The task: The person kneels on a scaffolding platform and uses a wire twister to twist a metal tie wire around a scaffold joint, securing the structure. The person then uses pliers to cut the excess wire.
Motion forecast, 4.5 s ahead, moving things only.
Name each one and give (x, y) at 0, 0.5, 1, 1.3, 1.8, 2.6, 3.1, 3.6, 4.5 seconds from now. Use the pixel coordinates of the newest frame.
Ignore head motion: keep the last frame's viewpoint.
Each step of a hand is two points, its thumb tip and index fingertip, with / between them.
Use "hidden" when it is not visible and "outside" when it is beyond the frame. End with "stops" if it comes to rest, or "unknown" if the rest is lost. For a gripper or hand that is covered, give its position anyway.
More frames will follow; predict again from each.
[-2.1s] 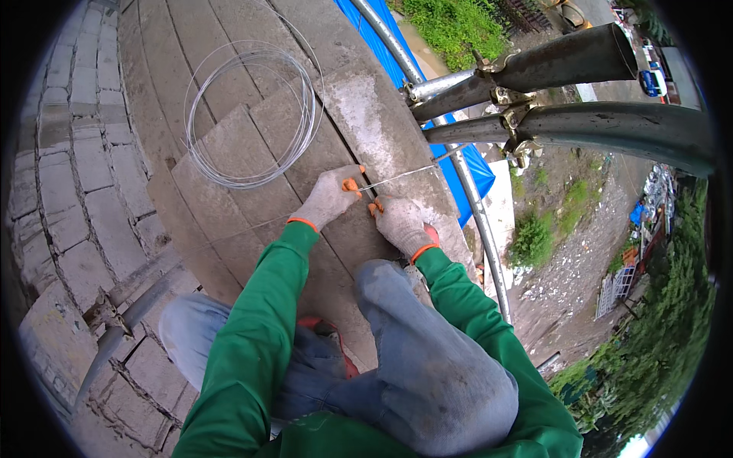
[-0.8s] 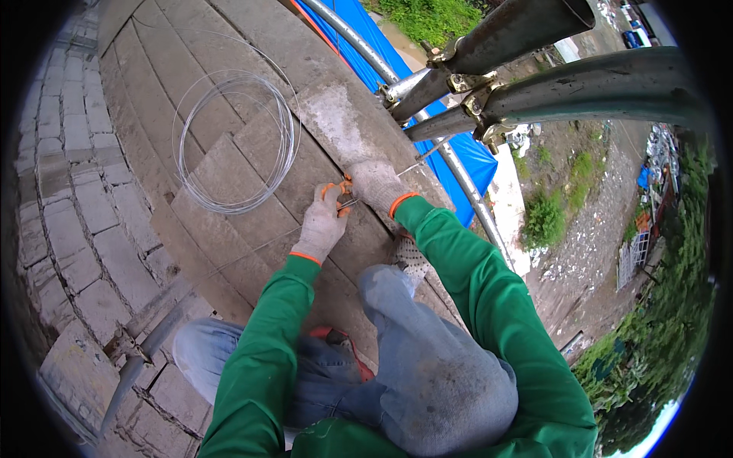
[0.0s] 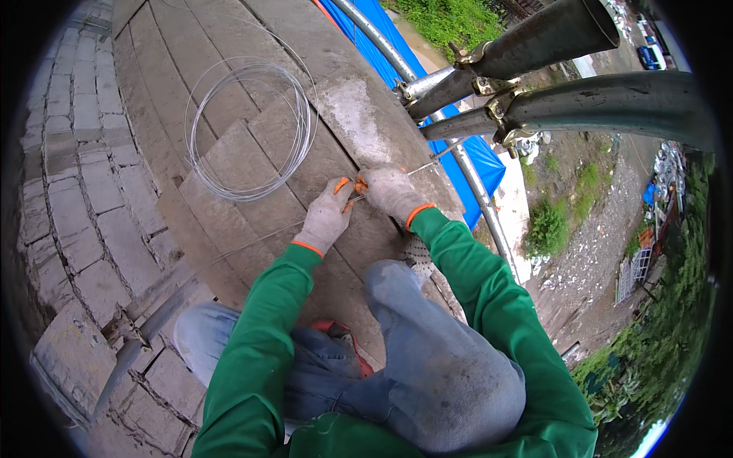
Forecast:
left hand: (350, 204)/(351, 183) (351, 204)/(347, 196) (346, 206)/(342, 197) (342, 221)/(331, 205) (374, 209)/(367, 209) (367, 198)/(372, 202) (369, 187)/(367, 202) (346, 173)/(341, 164) (362, 183)/(360, 184)
right hand: (357, 191)/(364, 183) (368, 200)/(363, 190) (372, 196)/(365, 191) (375, 198)/(369, 193) (376, 193)/(372, 192) (365, 188)/(358, 179) (370, 194)/(365, 186) (363, 187)/(371, 183) (377, 207)/(366, 185)

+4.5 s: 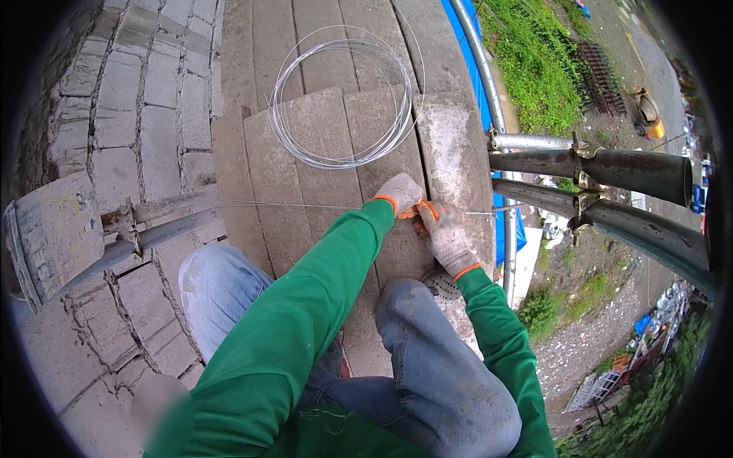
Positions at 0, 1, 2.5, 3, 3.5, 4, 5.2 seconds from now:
thin metal tie wire strand: (415, 212) (410, 213) (407, 211) (406, 214) (396, 209) (417, 207) (408, 207)
left hand: (412, 200)/(409, 200) (406, 220)/(408, 193) (401, 218)/(389, 220) (400, 226)/(399, 216) (420, 227)/(419, 229) (413, 205)/(412, 218) (411, 220)/(410, 232)
right hand: (420, 229)/(420, 204) (422, 223)/(416, 199) (422, 216)/(420, 209) (410, 210)/(414, 213) (405, 206)/(419, 214) (425, 222)/(422, 203) (416, 222)/(418, 209)

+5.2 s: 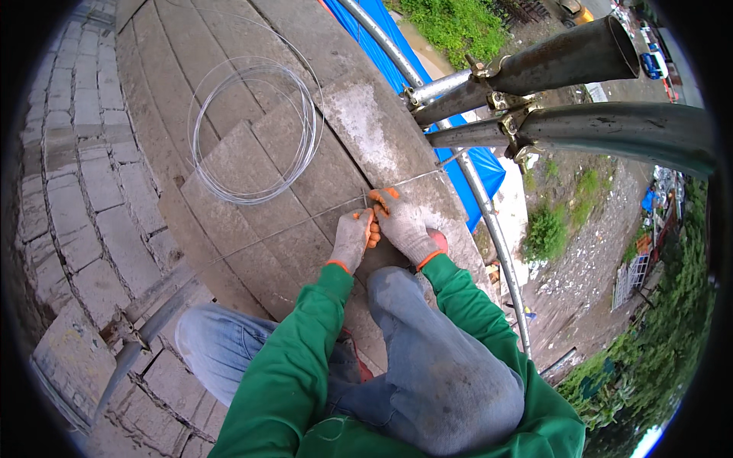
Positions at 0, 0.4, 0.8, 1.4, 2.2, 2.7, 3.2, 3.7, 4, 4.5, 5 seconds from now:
thin metal tie wire strand: (363, 198) (362, 194) (363, 192) (372, 199) (377, 195) (374, 197) (378, 197) (374, 196) (381, 195) (373, 196) (373, 196)
left hand: (372, 209)/(375, 220) (355, 194)/(348, 206) (357, 184)/(353, 182) (354, 171)/(348, 193) (374, 192)/(370, 206) (368, 198)/(370, 202) (365, 182)/(363, 202) (362, 183)/(362, 192) (360, 184)/(362, 188) stops
right hand: (377, 209)/(374, 195) (371, 201)/(369, 189) (372, 206)/(375, 193) (358, 202)/(353, 209) (383, 201)/(382, 189) (379, 201)/(382, 192) (359, 215)/(361, 220) (370, 211)/(379, 204) stops

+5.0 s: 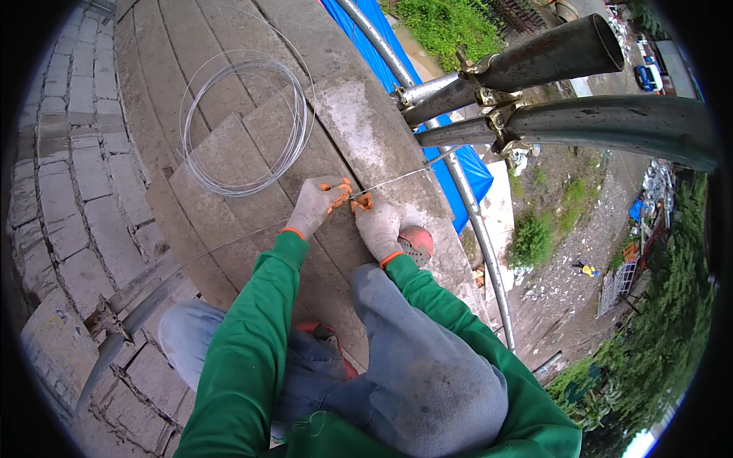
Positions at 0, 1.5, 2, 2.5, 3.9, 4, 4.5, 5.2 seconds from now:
left hand: (345, 185)/(347, 183) (350, 201)/(362, 179) (350, 206)/(352, 180) (350, 201)/(348, 193) (348, 190)/(343, 184) (351, 195)/(344, 188) (343, 193)/(343, 190) (352, 186)/(345, 188)
right hand: (353, 206)/(362, 201) (350, 196)/(352, 204) (359, 213)/(354, 205) (367, 197)/(354, 184) (368, 203)/(366, 199) (367, 204)/(364, 196) (359, 207)/(364, 198) (357, 218)/(361, 208)

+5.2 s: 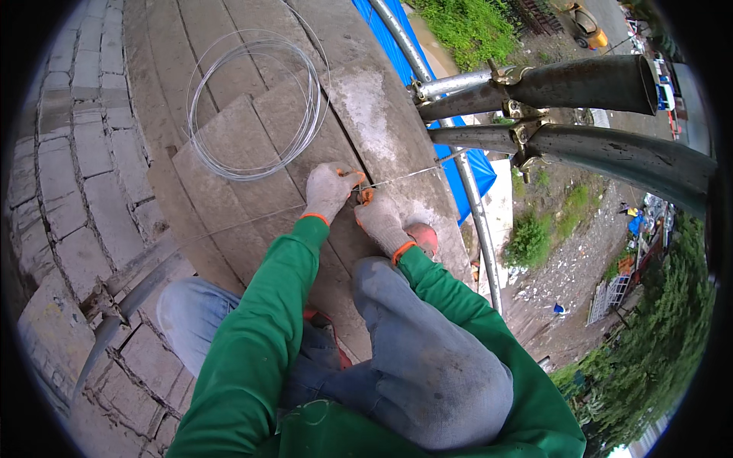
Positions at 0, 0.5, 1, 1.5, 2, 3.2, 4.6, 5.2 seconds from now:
left hand: (362, 177)/(353, 179) (350, 171)/(343, 175) (349, 165)/(350, 163) (350, 161)/(352, 160) (352, 190)/(354, 184) (348, 189)/(353, 177) (348, 201)/(348, 186) (359, 184)/(354, 189)
right hand: (363, 210)/(368, 199) (354, 185)/(349, 192) (358, 190)/(362, 189) (379, 174)/(381, 167) (375, 189)/(371, 183) (362, 200)/(363, 191) (354, 170)/(363, 164) (375, 203)/(371, 194)

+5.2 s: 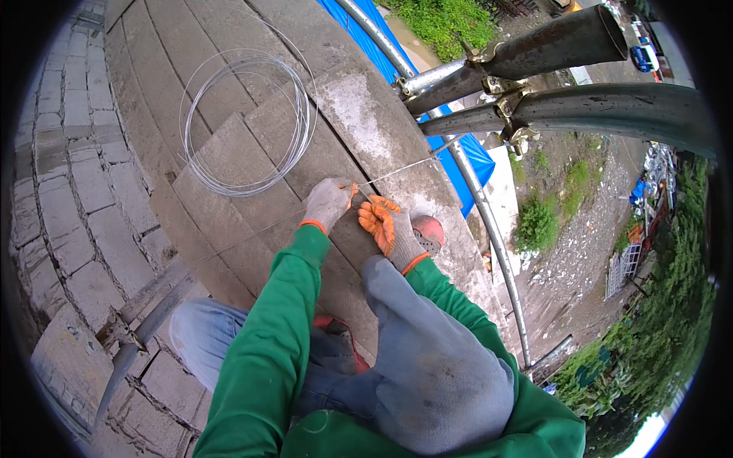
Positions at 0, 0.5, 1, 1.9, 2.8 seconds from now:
thin metal tie wire strand: (362, 185) (359, 186) (358, 186) (356, 191) (346, 198)
left hand: (355, 187)/(351, 193) (345, 191)/(352, 184) (350, 198)/(351, 189) (339, 195)/(317, 176) (336, 211)/(334, 196)
right hand: (374, 204)/(369, 196) (371, 206)/(366, 201) (377, 187)/(371, 179) (353, 181)/(365, 177) (341, 168)/(343, 161)

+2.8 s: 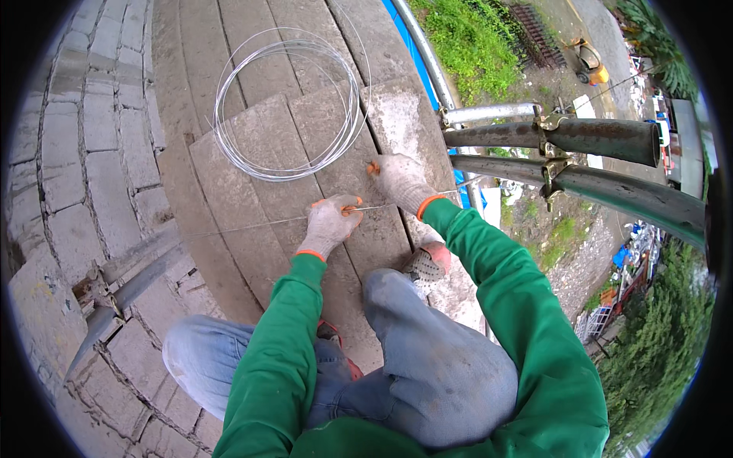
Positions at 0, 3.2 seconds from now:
thin metal tie wire strand: (369, 207) (400, 198)
left hand: (357, 217)/(357, 202) (391, 195)/(388, 191)
right hand: (372, 176)/(375, 171) (411, 229)/(397, 221)

